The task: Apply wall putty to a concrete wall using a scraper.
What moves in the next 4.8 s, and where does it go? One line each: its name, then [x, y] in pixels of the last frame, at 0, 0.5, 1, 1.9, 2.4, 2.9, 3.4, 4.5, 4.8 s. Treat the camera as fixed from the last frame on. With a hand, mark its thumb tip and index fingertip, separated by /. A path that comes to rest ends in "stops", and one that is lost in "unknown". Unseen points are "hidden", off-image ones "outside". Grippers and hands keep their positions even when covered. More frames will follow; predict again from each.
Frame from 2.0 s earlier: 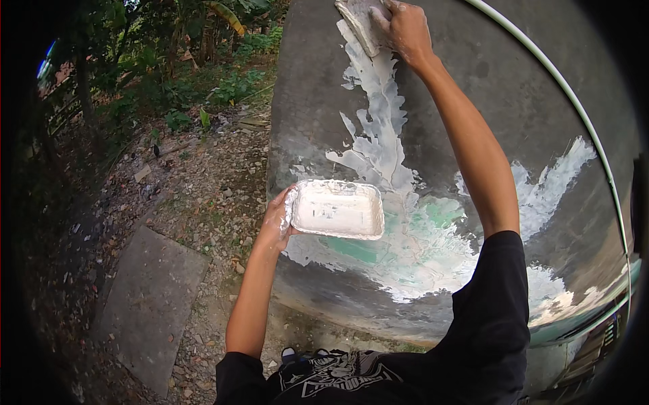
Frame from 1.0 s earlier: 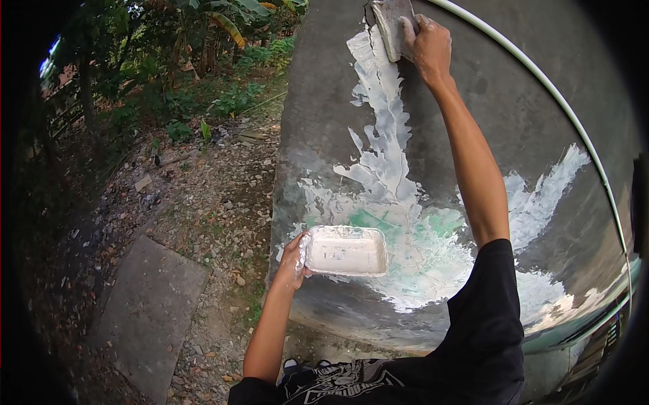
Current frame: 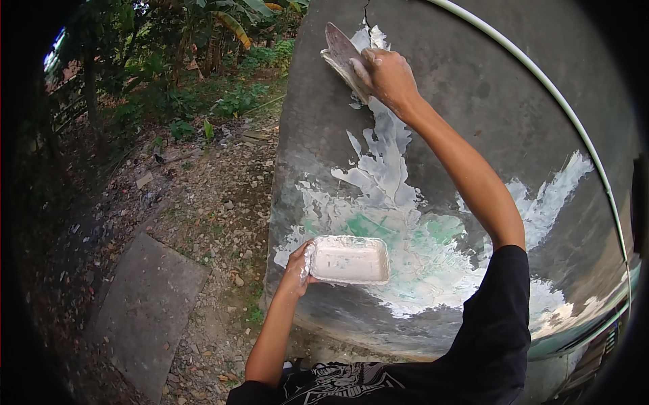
white rectangular putty tray: [349, 260] [340, 264] [337, 268] [329, 270] [337, 273] [327, 275] [342, 275] [346, 276] [359, 279]
flat putty scraper: [345, 59] [371, 38] [335, 63] [374, 26] [387, 25] [396, 30] [392, 32] [387, 30] [370, 35]
left hand: [314, 246]/[320, 240] [302, 252]/[309, 246] [298, 256]/[304, 250] [288, 259]/[295, 252] [301, 261]/[305, 255] [286, 264]/[295, 258] [307, 263]/[311, 258] [312, 263]/[317, 259] [325, 264]/[331, 261]
right hand: [358, 61]/[370, 62] [382, 35]/[387, 33] [352, 69]/[357, 65] [383, 31]/[392, 29] [394, 21]/[409, 25] [404, 30]/[417, 30] [400, 29]/[409, 34] [395, 28]/[404, 36] [383, 33]/[392, 41]

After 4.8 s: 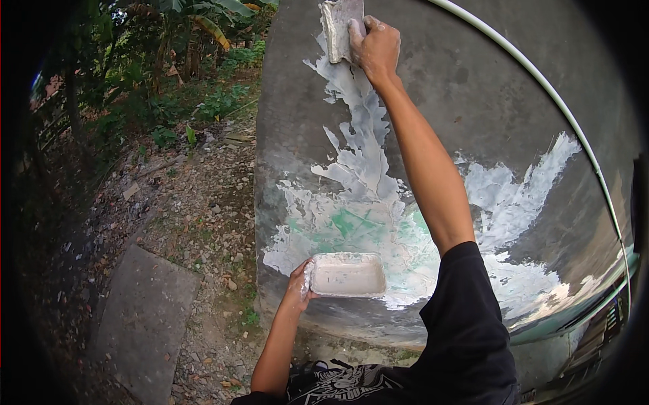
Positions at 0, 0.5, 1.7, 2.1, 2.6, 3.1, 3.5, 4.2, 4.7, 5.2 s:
white rectangular putty tray: [347, 275] [335, 279] [329, 282] [334, 283] [335, 286] [335, 287] [339, 290] stops
flat putty scraper: [342, 27] [342, 33] [350, 41] [348, 62] [375, 64] [341, 75] [368, 54] [365, 67] [330, 69] [378, 74]
left hand: [311, 262]/[317, 259] [301, 268]/[306, 264] [294, 273]/[298, 267] [298, 275]/[302, 270] [300, 277]/[305, 272] [300, 277]/[305, 273] [305, 279]/[309, 274] stops
right hand: [354, 24]/[365, 32] [358, 34]/[370, 45] [357, 33]/[370, 36] [362, 61]/[378, 66] [385, 66]/[404, 77] [351, 79]/[366, 82] [373, 44]/[386, 47] [372, 66]/[394, 75] [341, 72]/[357, 77] [384, 56]/[395, 63]

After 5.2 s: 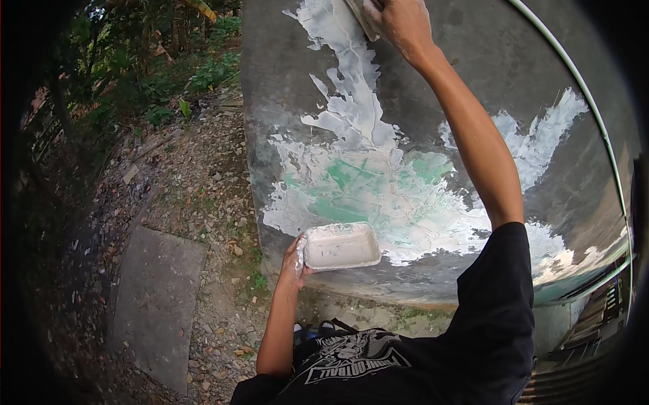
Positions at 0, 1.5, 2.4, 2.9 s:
white rectangular putty tray: [341, 246] [343, 246] [354, 250] [339, 256]
flat putty scraper: [362, 16] [345, 17] [359, 25] [371, 189]
left hand: [305, 238]/[309, 234] [306, 237]/[313, 233] [318, 239]/[323, 236] [301, 245]/[308, 238]
right hand: outside/[379, 5] outside/[365, 0] outside/[369, 0] [382, 195]/[389, 192]

